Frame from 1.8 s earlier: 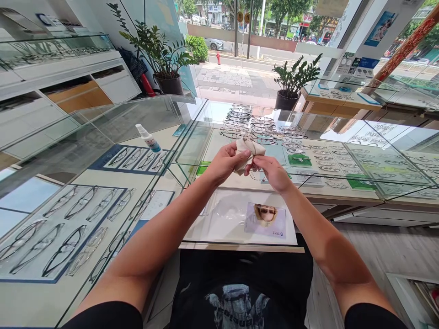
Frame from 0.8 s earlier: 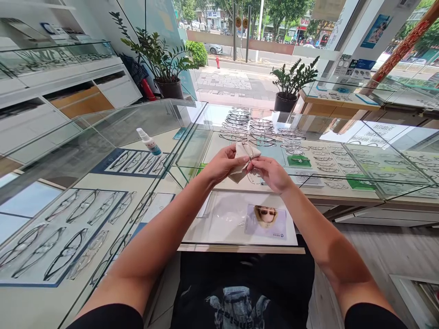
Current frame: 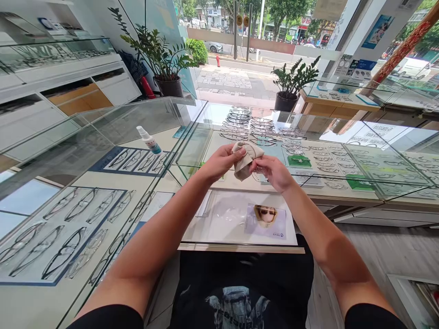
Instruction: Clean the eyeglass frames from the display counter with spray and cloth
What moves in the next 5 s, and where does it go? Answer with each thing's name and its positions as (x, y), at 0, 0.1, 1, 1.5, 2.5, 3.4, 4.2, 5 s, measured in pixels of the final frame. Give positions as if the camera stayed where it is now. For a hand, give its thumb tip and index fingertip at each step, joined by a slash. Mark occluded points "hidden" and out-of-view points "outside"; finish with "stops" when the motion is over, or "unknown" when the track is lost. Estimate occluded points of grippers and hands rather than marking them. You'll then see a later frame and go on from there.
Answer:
beige cleaning cloth: (244, 161) (243, 162) (246, 159) (252, 170) (254, 162) (258, 161) (256, 161) (264, 104)
thin rose-gold eyeglasses: (252, 159) (251, 159) (260, 153) (259, 158) (261, 161) (263, 161) (262, 160) (276, 83)
left hand: (248, 150)/(247, 160) (252, 156)/(251, 156) (245, 144)/(246, 156) (252, 155)/(251, 171) (266, 161)/(264, 158) (266, 166)/(259, 167) (265, 166)/(262, 161) (287, 109)/(273, 101)
right hand: (254, 160)/(253, 169) (255, 159)/(254, 168) (266, 148)/(262, 154) (264, 149)/(260, 156) (260, 150)/(254, 152) (263, 149)/(261, 152) (263, 149)/(262, 153) (276, 73)/(276, 84)

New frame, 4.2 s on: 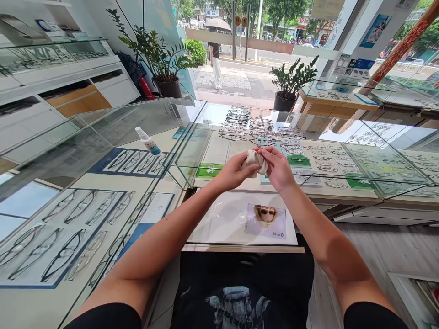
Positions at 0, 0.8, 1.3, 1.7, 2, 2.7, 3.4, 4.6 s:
beige cleaning cloth: (255, 161) (261, 104) (268, 125) (260, 129) (260, 128) (203, 83) (221, 105) (190, 94)
thin rose-gold eyeglasses: (261, 160) (273, 83) (284, 107) (278, 108) (278, 110) (294, 104) (273, 114) (267, 77)
left hand: (264, 166)/(261, 161) (284, 109)/(271, 102) (288, 133)/(265, 146) (277, 101)/(265, 137) (285, 140)/(266, 139) (214, 72)/(222, 74) (272, 139)/(252, 75) (255, 105)/(215, 52)
right hand: (261, 149)/(261, 153) (273, 74)/(273, 84) (291, 91)/(285, 104) (281, 100)/(273, 105) (280, 96)/(273, 104) (324, 81)/(316, 100) (288, 113)/(286, 129) (290, 110)/(305, 73)

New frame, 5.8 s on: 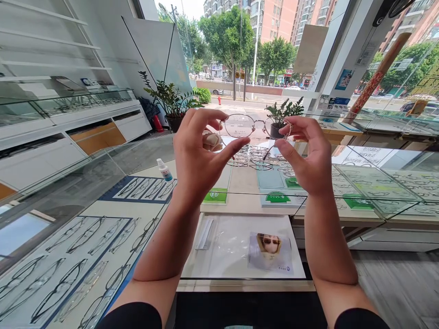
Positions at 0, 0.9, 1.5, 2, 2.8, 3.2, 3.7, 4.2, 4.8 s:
left hand: (250, 143)/(230, 121) (252, 146)/(233, 122) (254, 145)/(233, 123) (249, 141)/(235, 121) (249, 141)/(234, 121) (248, 138)/(232, 114) (248, 137)/(229, 108) (249, 143)/(225, 108) (247, 142)/(223, 108)

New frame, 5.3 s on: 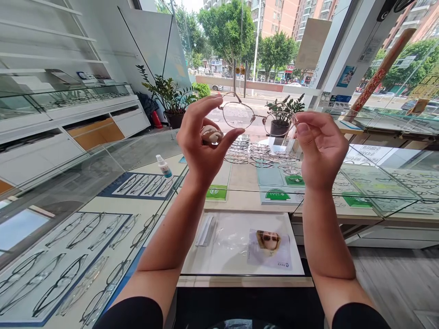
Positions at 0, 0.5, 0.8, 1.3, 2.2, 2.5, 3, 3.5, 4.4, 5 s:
beige cleaning cloth: (211, 136) (215, 136) (217, 137) (220, 136) (231, 145) (233, 150) hidden hidden hidden hidden
thin rose-gold eyeglasses: (259, 119) (262, 118) (263, 120) (256, 121) (259, 143) (262, 149) (285, 138) (290, 158) (288, 158) (285, 164)
left hand: (244, 133)/(221, 97) (246, 137)/(228, 103) (246, 137)/(231, 105) (249, 138)/(229, 103) (257, 149)/(251, 115) (261, 156)/(258, 120) (249, 150)/(247, 143) (240, 168)/(238, 171) stops
right hand: (300, 127)/(296, 119) (300, 126)/(295, 120) (294, 128)/(294, 114) (285, 130)/(287, 112) (266, 142)/(265, 143) (264, 153)/(264, 153) (289, 127)/(290, 126) (298, 151)/(296, 151) (295, 152)/(291, 154) (303, 141)/(301, 145)

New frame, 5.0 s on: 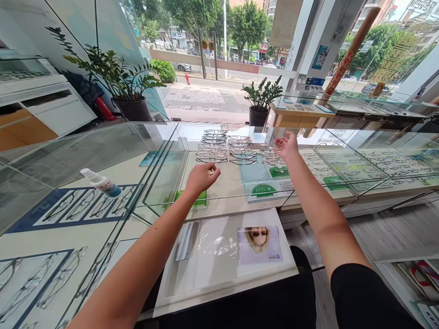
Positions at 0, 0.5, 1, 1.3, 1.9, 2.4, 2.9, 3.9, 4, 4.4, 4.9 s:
beige cleaning cloth: hidden hidden hidden hidden (209, 212) (217, 222) (216, 222) (215, 215) (215, 215) (215, 214) (212, 209)
black round eyeglasses: hidden hidden hidden (262, 142) (238, 187) (239, 195) (238, 192) (234, 187) (234, 188) (235, 187) (238, 184)
left hand: (219, 170)/(215, 176) (219, 172)/(215, 177) (218, 172)/(215, 177) (219, 172)/(214, 176) (232, 184)/(230, 187) (241, 193)/(235, 196) (243, 192)/(238, 194) (238, 187)/(231, 190) (238, 187)/(231, 191) (236, 187)/(231, 189) (229, 183)/(228, 182)

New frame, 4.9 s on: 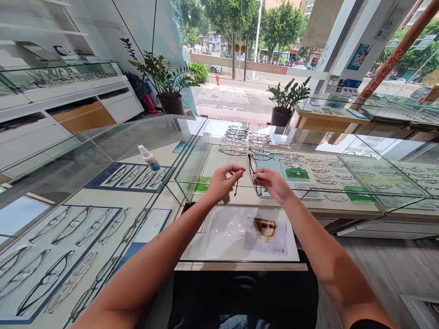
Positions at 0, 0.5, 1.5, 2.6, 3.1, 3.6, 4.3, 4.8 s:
beige cleaning cloth: (227, 193) (222, 172) (229, 178) (238, 186) (237, 185) (217, 181) (212, 173) (212, 173)
black round eyeglasses: (253, 175) (253, 177) (250, 176) (256, 172) (268, 160) (270, 160) (265, 163) (268, 163)
small spray bottle: (150, 159) (150, 159) (150, 159) (150, 159) (150, 159) (150, 159) (155, 157) (159, 156)
left hand: (245, 171)/(244, 172) (232, 165)/(232, 164) (238, 174)/(237, 156) (249, 182)/(251, 181) (251, 180)/(250, 182) (218, 165)/(216, 154) (168, 156)/(150, 145) (170, 152)/(164, 152)
right hand: (256, 174)/(259, 177) (255, 176)/(259, 179) (254, 175)/(256, 177) (261, 169)/(262, 172) (272, 163)/(272, 163) (269, 161)/(273, 162) (265, 166)/(266, 169) (265, 165)/(267, 168)

